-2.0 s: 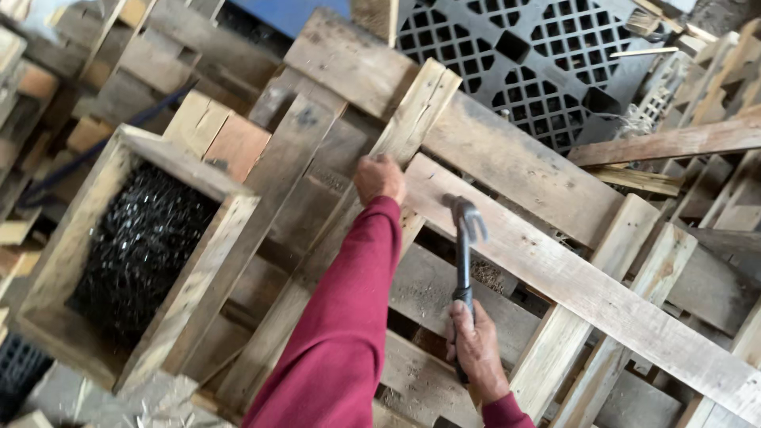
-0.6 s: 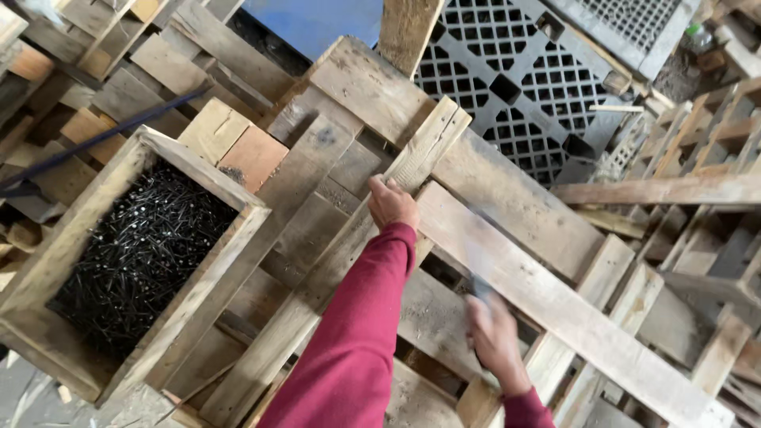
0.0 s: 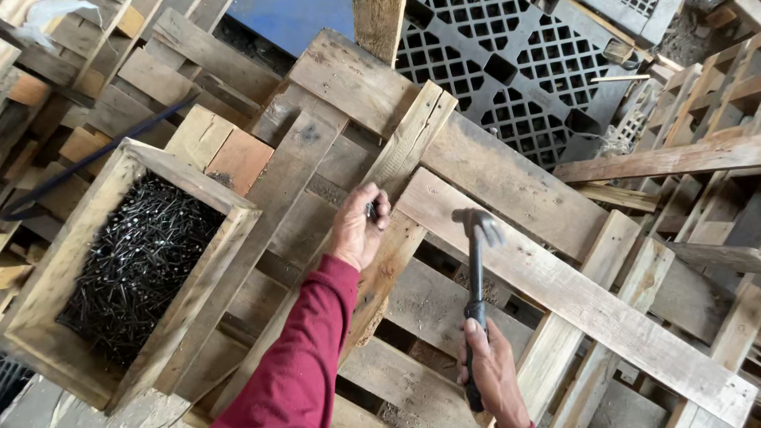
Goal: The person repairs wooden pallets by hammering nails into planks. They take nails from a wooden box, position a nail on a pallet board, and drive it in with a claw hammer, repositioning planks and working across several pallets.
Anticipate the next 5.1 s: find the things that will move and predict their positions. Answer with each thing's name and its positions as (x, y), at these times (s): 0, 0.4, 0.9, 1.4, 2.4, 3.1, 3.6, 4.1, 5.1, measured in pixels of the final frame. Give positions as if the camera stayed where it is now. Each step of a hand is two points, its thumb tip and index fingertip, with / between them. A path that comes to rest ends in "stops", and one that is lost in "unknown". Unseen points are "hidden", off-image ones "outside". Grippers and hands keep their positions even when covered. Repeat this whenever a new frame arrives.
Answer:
claw hammer with black grip: (477, 291) (473, 289) (478, 272) (527, 246) (640, 276) (481, 292) (471, 254) (498, 239) (537, 226)
handful of dark nails: (372, 210) (410, 205) (405, 205) (366, 187) (367, 197) (411, 192) (400, 195) hidden hidden
left hand: (370, 187)/(370, 193) (422, 203)/(419, 197) (425, 206)/(425, 200) (371, 184)/(369, 180) (380, 176)/(383, 188) (417, 190)/(417, 181) (422, 194)/(424, 180) (369, 179)/(371, 172) (375, 174)/(383, 181)
right hand: (468, 325)/(461, 335) (466, 320)/(462, 333) (477, 310)/(472, 318) (529, 300)/(519, 313) (583, 309)/(560, 305) (476, 317)/(473, 330) (473, 299)/(471, 307) (501, 287)/(494, 303) (522, 269)/(503, 281)

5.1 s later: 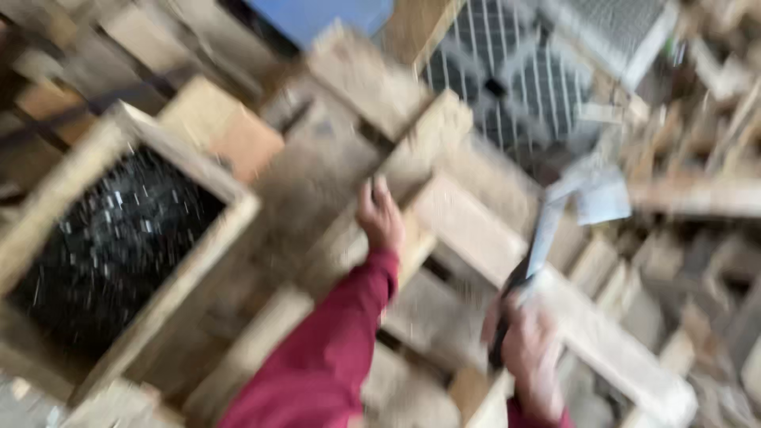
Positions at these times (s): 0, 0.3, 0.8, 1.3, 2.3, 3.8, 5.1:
claw hammer with black grip: (537, 252) (536, 286) (512, 379) (508, 421) outside (537, 420) (578, 400)
handful of dark nails: hidden (373, 193) hidden hidden hidden (520, 294) hidden
left hand: (378, 178)/(384, 186) (378, 177)/(383, 182) (347, 242)/(349, 245) (316, 263)/(314, 261) (304, 261)/(299, 259) (527, 310)/(531, 307) (533, 265)/(535, 249)
right hand: (519, 292)/(497, 301) (476, 298)/(468, 303) outside outside outside outside (569, 420)/outside

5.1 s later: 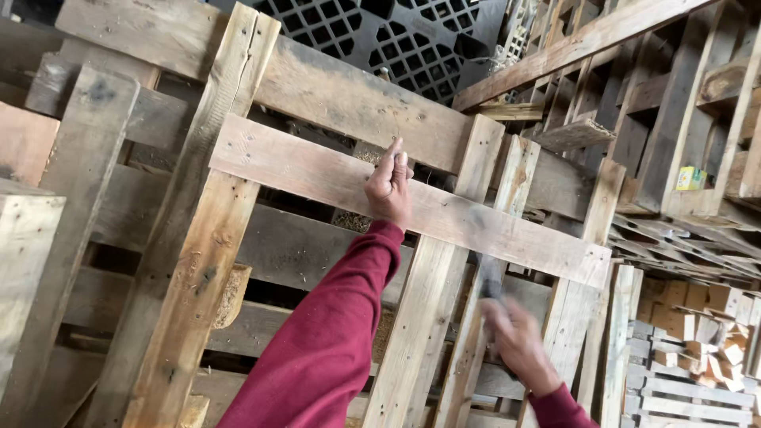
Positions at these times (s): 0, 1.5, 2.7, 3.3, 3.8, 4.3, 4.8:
claw hammer with black grip: (490, 276) (478, 311) (668, 417) (483, 307) (484, 303) (577, 343) (588, 348)
handful of dark nails: hidden (429, 216) hidden hidden hidden (522, 246) (553, 260)
left hand: (405, 155)/(401, 138) (446, 218)/(442, 219) (418, 161)/(416, 160) (409, 167)/(409, 161) (414, 166)/(416, 157) (536, 256)/(535, 252) (564, 275)/(567, 270)
right hand: (481, 299)/(484, 310) (466, 341)/(460, 353) (616, 418)/(563, 373) (486, 329)/(475, 344) (477, 342)/(470, 353) (558, 377)/(542, 373) (574, 381)/(558, 382)

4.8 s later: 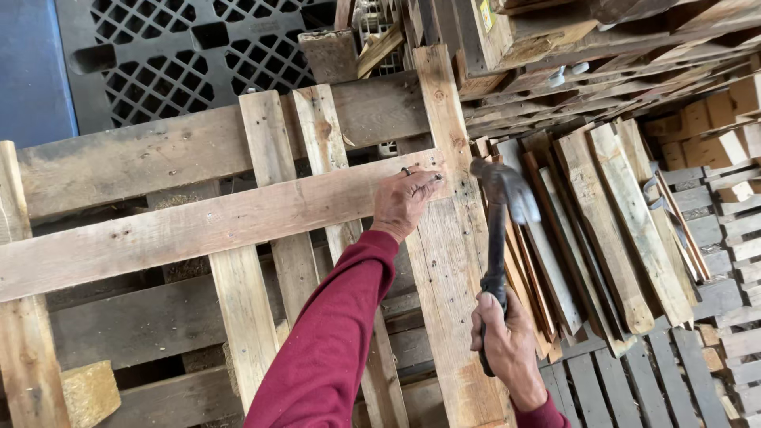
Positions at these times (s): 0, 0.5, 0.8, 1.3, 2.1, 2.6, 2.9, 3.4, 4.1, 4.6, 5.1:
claw hammer with black grip: (496, 250) (695, 354) (488, 250) (513, 234) (696, 337) (501, 229) (479, 247) (475, 261) (460, 244) (458, 236) (469, 237)
handful of dark nails: (416, 176) (367, 156) (336, 143) (347, 143) (348, 144) (365, 165) (375, 174) (384, 182) (401, 177) (338, 144) (337, 141)
left hand: (437, 185)/(438, 177) (380, 139)/(384, 143) (339, 128)/(343, 138) (349, 126)/(347, 132) (356, 130)/(355, 139) (347, 145)/(355, 143) (366, 158)/(376, 148) (381, 158)/(387, 168) (418, 181)/(418, 176) (345, 139)/(336, 128) (342, 138)/(336, 130)
right hand: (488, 297)/(482, 303) (646, 328)/(607, 308) (494, 292)/(488, 304) (517, 284)/(505, 299) (609, 298)/(585, 275) (482, 275)/(484, 286) (481, 289)/(475, 294) (473, 300)/(469, 305) (462, 289)/(461, 304) (483, 272)/(482, 287) (502, 252)/(504, 261)

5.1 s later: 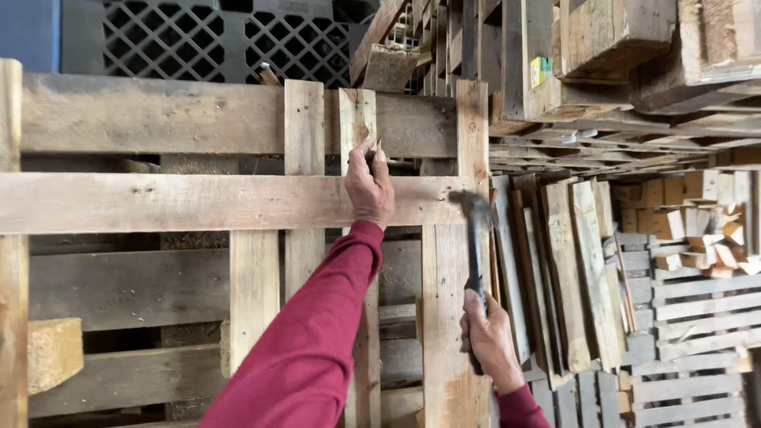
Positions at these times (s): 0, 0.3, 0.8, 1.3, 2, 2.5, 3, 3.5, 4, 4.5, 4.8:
claw hammer with black grip: (476, 267) (526, 285) (701, 345) (478, 247) (277, 349) (290, 197) (293, 189) (293, 189) (293, 189) hidden hidden
left hand: (379, 150)/(373, 141) (378, 153)/(373, 143) (381, 149)/(374, 141) (371, 153)/(376, 165) outside (198, 396)/(204, 368) (313, 368)/(319, 348) (299, 381)/(297, 365) (285, 378)/(284, 362) outside (455, 419)/(427, 387)
right hand: (502, 286)/(501, 295) (677, 361)/(631, 325) (670, 369)/(616, 334) (476, 276)/(469, 291) (254, 354)/(270, 352) (316, 243)/(329, 216) (304, 312)/(304, 286) outside outside outside (465, 425)/(468, 415)

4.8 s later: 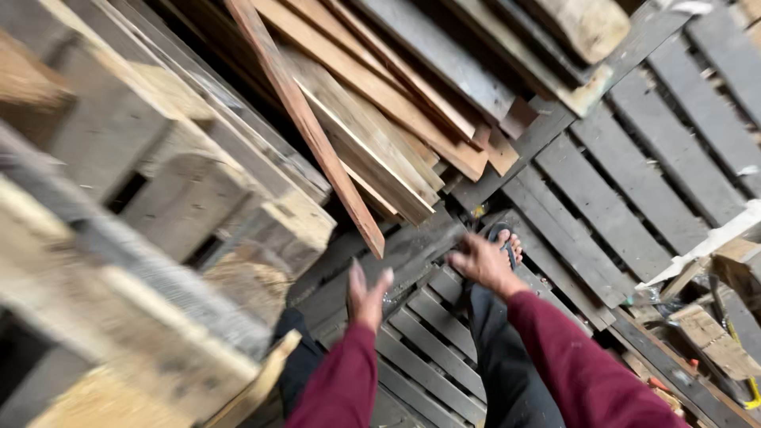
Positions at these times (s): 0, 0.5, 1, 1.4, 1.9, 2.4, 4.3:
thin reddish plank: (304, 119) (383, 131) (429, 99) stops
bundle of pale wooden planks: (363, 140) (363, 140) (334, 151) (329, 141) (371, 137) (353, 166) outside
left hand: (398, 257)/(351, 240) (439, 193)/(417, 175) (331, 166)/(335, 174) (344, 168)/(344, 177) (372, 162)/(332, 161) (404, 218)/(394, 216) outside
right hand: (434, 250)/(447, 228) (385, 198)/(411, 145) (372, 212)/(405, 170) (375, 211)/(399, 182) (444, 169)/(449, 142) (454, 255)/(457, 243) (145, 282)/(120, 186)

